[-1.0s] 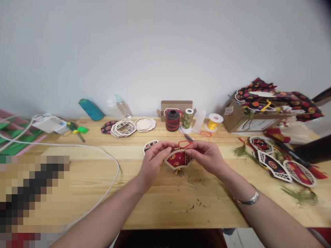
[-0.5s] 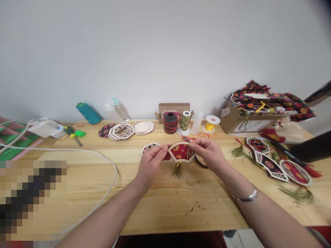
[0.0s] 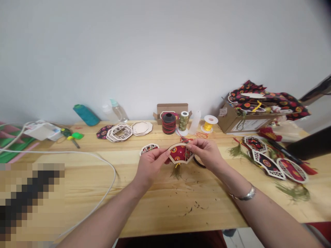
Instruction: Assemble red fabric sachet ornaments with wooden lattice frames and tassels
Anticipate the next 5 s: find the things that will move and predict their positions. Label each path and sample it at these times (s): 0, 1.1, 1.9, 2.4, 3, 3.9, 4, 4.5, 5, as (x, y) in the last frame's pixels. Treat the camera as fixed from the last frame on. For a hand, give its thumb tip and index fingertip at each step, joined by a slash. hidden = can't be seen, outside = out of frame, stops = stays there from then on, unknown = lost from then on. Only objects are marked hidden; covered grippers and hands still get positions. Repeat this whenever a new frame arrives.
red fan-shaped sachet ornament with wooden frame and tassel: (180, 153) (177, 160) (175, 156) (174, 160) (169, 152) (167, 150) stops
left hand: (171, 150)/(173, 151) (173, 152)/(176, 150) (170, 150)/(173, 149) (173, 153)/(175, 152) (167, 146)/(168, 147) (164, 145)/(166, 144) (164, 144)/(165, 144) stops
right hand: (186, 145)/(186, 148) (183, 147)/(180, 153) (183, 148)/(188, 155) (183, 152)/(188, 158) (184, 148)/(178, 149) (176, 160)/(181, 168) (176, 160)/(180, 167) (175, 163)/(176, 168) (178, 155)/(175, 163)

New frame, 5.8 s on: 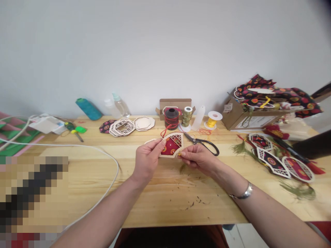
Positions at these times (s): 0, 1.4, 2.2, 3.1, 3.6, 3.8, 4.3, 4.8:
red fan-shaped sachet ornament with wooden frame and tassel: (171, 145) (171, 145) (174, 150) (179, 156) (179, 159) (179, 157) (183, 149) (182, 146)
left hand: (166, 141)/(167, 141) (169, 141)/(170, 139) (172, 144)/(173, 142) (177, 150)/(180, 149) (179, 153)/(182, 150) (179, 151)/(182, 149) (177, 147)/(177, 144) (176, 146)/(176, 147)
right hand: (179, 153)/(183, 160) (180, 155)/(184, 159) (192, 138)/(190, 144) (188, 147)/(190, 151) (189, 151)/(189, 154) (189, 149)/(189, 153) (192, 143)/(194, 147) (193, 141)/(194, 144)

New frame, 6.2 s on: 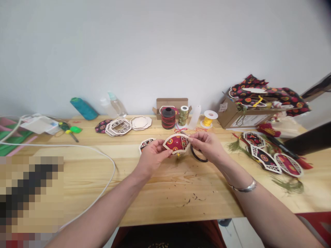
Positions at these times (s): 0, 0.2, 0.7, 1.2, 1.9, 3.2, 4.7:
red fan-shaped sachet ornament with wooden frame and tassel: (176, 143) (176, 143) (174, 142) (172, 142) (174, 142) (179, 158) (182, 163)
left hand: (174, 150)/(171, 143) (174, 149)/(170, 141) (172, 145)/(170, 138) (172, 145)/(170, 138) (172, 146)/(168, 132) (180, 160)/(180, 157) (184, 163)/(187, 152)
right hand: (187, 138)/(188, 141) (187, 138)/(188, 141) (185, 138)/(186, 141) (185, 139)/(186, 141) (187, 139)/(188, 143) (188, 146)/(183, 139) (185, 154)/(187, 158)

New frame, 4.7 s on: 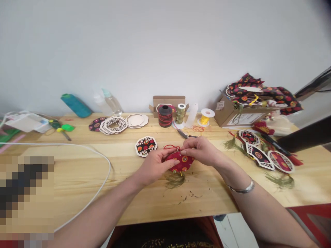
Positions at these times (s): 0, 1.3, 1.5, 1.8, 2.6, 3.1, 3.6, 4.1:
red fan-shaped sachet ornament with wooden frame and tassel: (178, 161) (178, 162) (179, 163) (179, 164) (176, 159) (173, 154) (173, 159) (174, 160)
black scissors: (184, 135) (184, 135) (184, 135) (193, 145) (194, 147) (201, 174) (200, 170) (200, 170)
loose yellow-orange thread: (199, 129) (199, 129) (199, 129) (199, 129) (199, 129) (199, 129) (200, 130) (197, 136)
left hand: (181, 161)/(184, 150) (177, 157)/(183, 155) (178, 157)/(183, 158) (179, 157)/(184, 158) (176, 153)/(180, 153) (171, 147)/(174, 142) (171, 153)/(174, 147) (171, 154)/(176, 150)
right hand: (182, 152)/(184, 156) (183, 140)/(183, 148) (197, 130)/(196, 136) (198, 142)/(196, 140) (203, 149)/(199, 145) (218, 180)/(206, 173) (208, 141)/(205, 146) (195, 126)/(194, 126)

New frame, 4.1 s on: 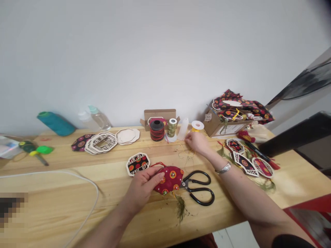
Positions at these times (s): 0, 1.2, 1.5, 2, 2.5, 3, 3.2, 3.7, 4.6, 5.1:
right hand: (187, 139)/(187, 139) (182, 126)/(184, 110) (183, 123)/(184, 111) (184, 119)/(188, 105) (198, 144)/(196, 146) (190, 149)/(188, 151) (195, 143)/(193, 145) (212, 131)/(211, 135) (200, 140)/(194, 138) (189, 152)/(188, 154)

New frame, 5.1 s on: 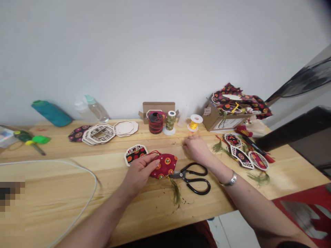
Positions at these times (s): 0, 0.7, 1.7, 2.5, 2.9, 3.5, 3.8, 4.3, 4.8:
loose yellow-orange thread: (186, 145) (203, 132) (189, 139) (198, 139) (195, 141) (193, 136) (195, 135) stops
right hand: (186, 144)/(186, 146) (213, 130)/(212, 132) (195, 139)/(192, 141) (226, 119)/(222, 117) (198, 154)/(195, 157) (176, 146)/(173, 153) (166, 158)/(164, 156) (169, 158)/(167, 159) (168, 156)/(168, 160)

